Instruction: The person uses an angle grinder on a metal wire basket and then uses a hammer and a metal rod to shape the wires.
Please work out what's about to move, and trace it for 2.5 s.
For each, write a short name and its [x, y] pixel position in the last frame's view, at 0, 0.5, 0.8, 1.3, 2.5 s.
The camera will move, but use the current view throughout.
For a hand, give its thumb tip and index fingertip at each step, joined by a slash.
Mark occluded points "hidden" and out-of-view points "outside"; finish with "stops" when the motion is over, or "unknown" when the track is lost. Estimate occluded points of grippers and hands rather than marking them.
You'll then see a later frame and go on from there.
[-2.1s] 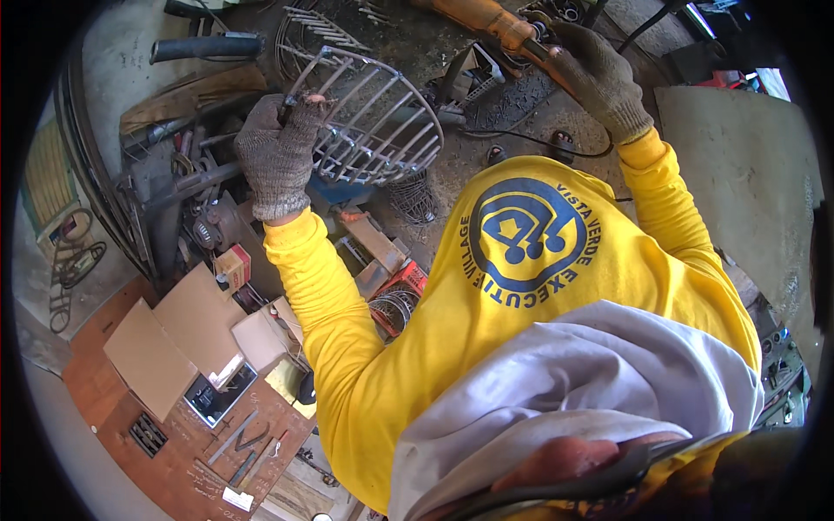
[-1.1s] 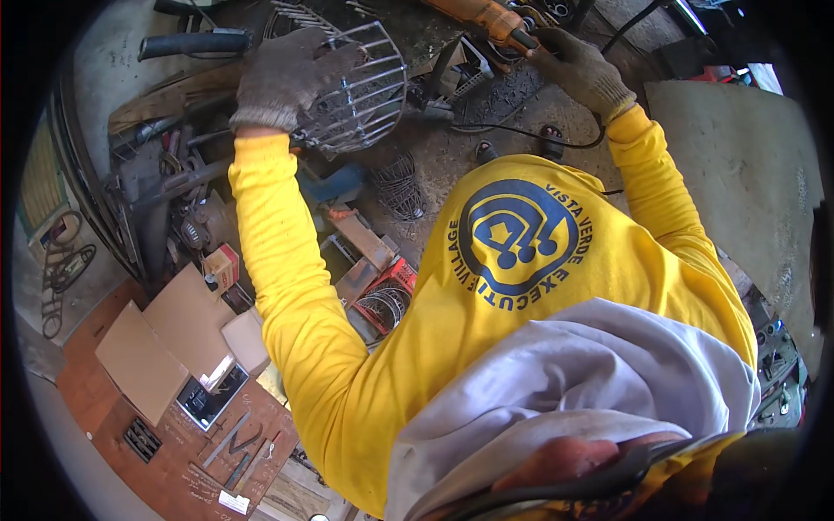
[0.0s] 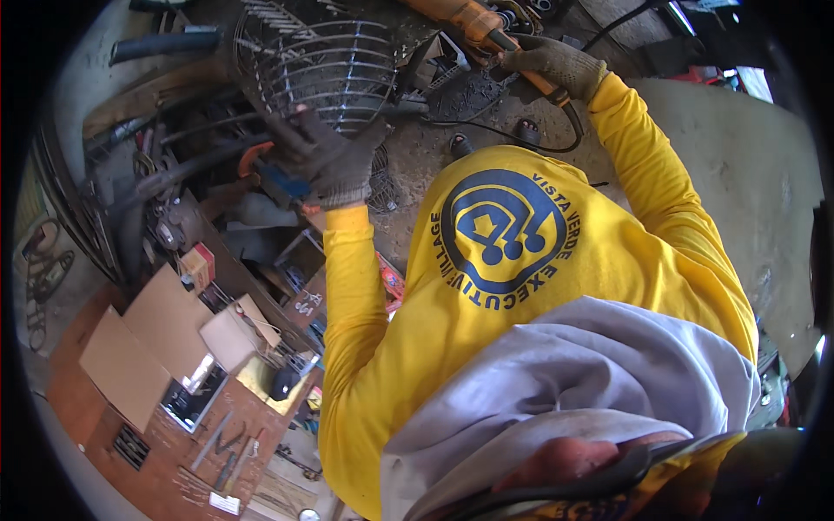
orange angle grinder: [472, 21] [463, 21] [478, 17] [493, 20] [514, 33]
left hand: [381, 120]/[298, 102] [351, 130]/[291, 109] [454, 127]/[393, 95] [550, 60]/[513, 36] [575, 85]/[541, 39]
right hand: [501, 64]/[498, 57] [491, 69]/[488, 63] [509, 91]/[500, 65] [552, 121]/[536, 73] [525, 62]/[500, 26]

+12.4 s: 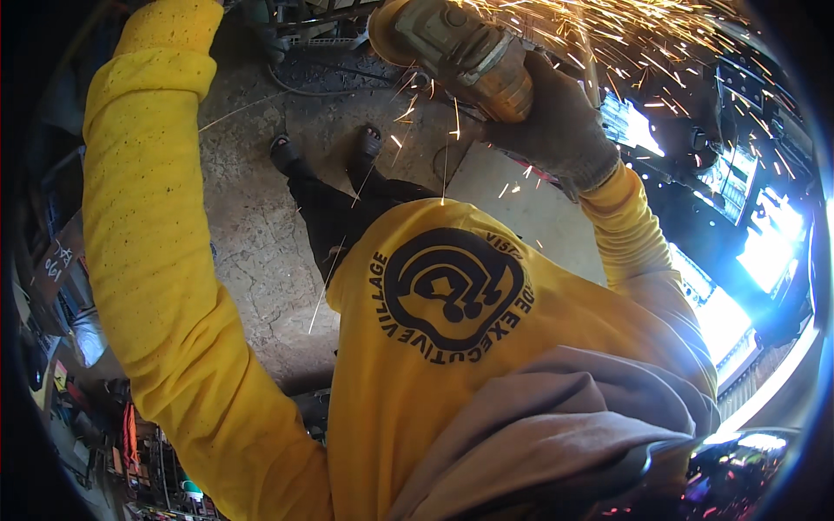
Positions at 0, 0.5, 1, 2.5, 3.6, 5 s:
curved metal wire basket: hidden hidden outside outside outside [180, 13]
orange angle grinder: [485, 72] [499, 110] [551, 112] outside outside [540, 33]
hammer with steel pipe handle: [586, 55] [586, 55] [586, 55] [586, 55] [586, 55] [638, 65]
right hand: [486, 131]/[502, 59] [500, 165]/[518, 103] [535, 151]/[554, 112] outside outside [641, 31]/outside

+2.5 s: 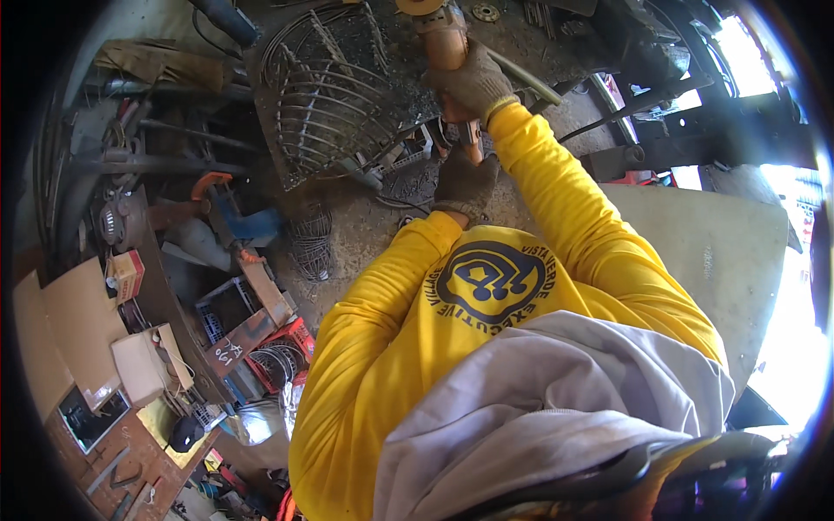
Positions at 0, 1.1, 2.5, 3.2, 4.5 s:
curved metal wire basket: [332, 120] [350, 119] [294, 180] [380, 198] [282, 169]
orange angle grinder: [447, 59] [452, 76] [469, 104] stops
hammer with steel pipe handle: [515, 70] [515, 70] [469, 92] [353, 129] [410, 170]
left hand: [494, 156]/[475, 152] [384, 102]/[381, 72] [237, 251]/[229, 232] [359, 202]/[356, 167] [266, 168]/[251, 139]
right hand: [427, 79]/[462, 51] [430, 69]/[452, 69] [439, 88]/[431, 77] [363, 150]/[355, 126] [381, 169]/[406, 146]

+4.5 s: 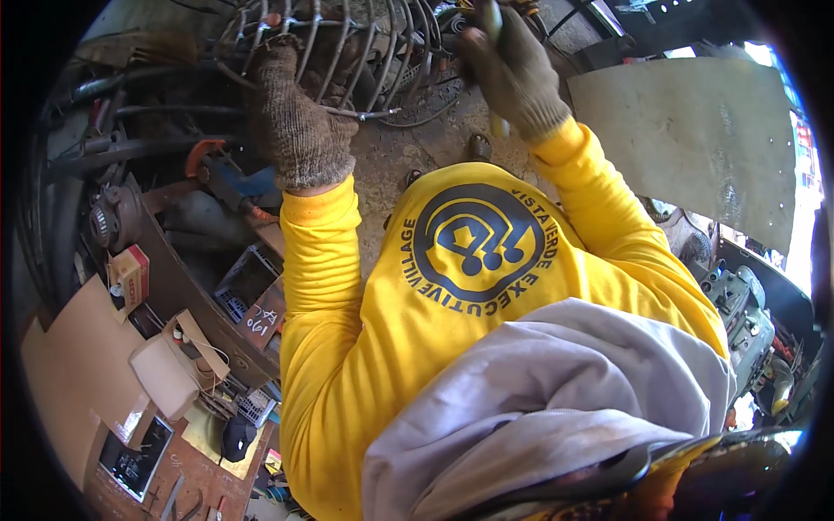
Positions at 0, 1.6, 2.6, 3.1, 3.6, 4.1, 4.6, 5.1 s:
curved metal wire basket: [332, 55] [260, 38] [263, 36] [245, 50] [262, 27] [310, 31] [341, 35] [400, 29]
hammer with steel pipe handle: [493, 39] [436, 90] [461, 94] [499, 114] [492, 87] [502, 46] [473, 55] [507, 72]
left hand: [317, 48]/[290, 25] [274, 35]/[240, 17] [180, 106]/[183, 52] [228, 60]/[185, 49] [191, 70]/[176, 37] [189, 71]/[216, 32] [210, 63]/[239, 19] [258, 43]/[296, 1]
right hand: [464, 36]/[477, 22] [447, 124]/[452, 99] [459, 137]/[455, 89] [441, 149]/[443, 99] [469, 121]/[465, 74] [492, 22]/[473, 18] outside outside/[460, 13]

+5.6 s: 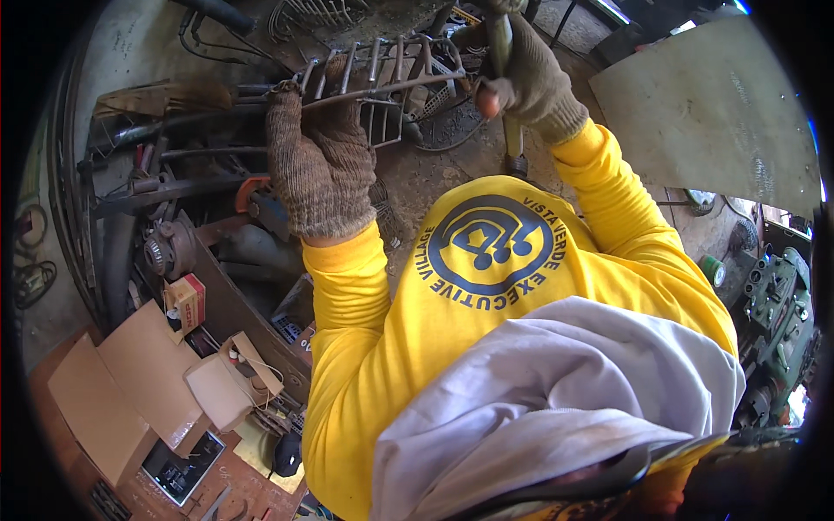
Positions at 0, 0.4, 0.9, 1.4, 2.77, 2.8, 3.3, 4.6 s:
curved metal wire basket: [378, 81] [389, 80] [386, 148] [374, 171] [385, 105] [386, 106] [374, 124] [271, 238]
hammer with steel pipe handle: [503, 65] [485, 53] [502, 85] [460, 71] [463, 96] [464, 101] [452, 105] [457, 129]
left hand: [278, 98]/[293, 72] [310, 74]/[335, 55] [253, 193]/[267, 135] [340, 98]/[343, 80] [323, 134]/[329, 97] [323, 137]/[329, 100] [293, 177]/[281, 150] [275, 150]/[291, 138]
right hand: [463, 105]/[471, 25] [439, 80]/[460, 29] [468, 67]/[469, 69] [411, 78]/[430, 62] [419, 50]/[429, 72] [419, 45]/[422, 67] [420, 48]/[414, 38] [452, 148]/[436, 134]

